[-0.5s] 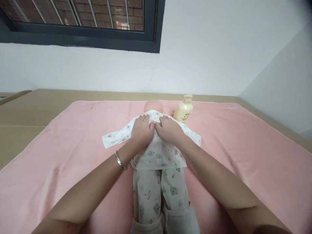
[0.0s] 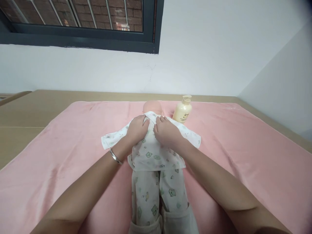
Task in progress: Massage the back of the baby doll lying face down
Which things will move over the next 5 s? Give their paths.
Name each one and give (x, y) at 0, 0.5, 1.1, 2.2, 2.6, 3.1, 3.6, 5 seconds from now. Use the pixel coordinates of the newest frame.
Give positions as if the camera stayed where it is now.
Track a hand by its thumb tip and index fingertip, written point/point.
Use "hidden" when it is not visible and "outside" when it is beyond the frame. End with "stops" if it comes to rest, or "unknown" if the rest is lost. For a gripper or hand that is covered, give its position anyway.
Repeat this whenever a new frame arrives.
left hand: (147, 118)/(149, 121) (149, 122)/(150, 122) (150, 121)/(149, 119) (150, 125)/(150, 120) (147, 121)/(149, 123) (148, 121)/(149, 123) (150, 123)/(149, 120) (151, 123)/(148, 118)
right hand: (156, 125)/(156, 120) (155, 124)/(156, 116) (155, 122)/(157, 114) (156, 120)/(158, 114) (153, 125)/(155, 118) (154, 122)/(156, 115) (154, 122)/(155, 117) (156, 121)/(159, 116)

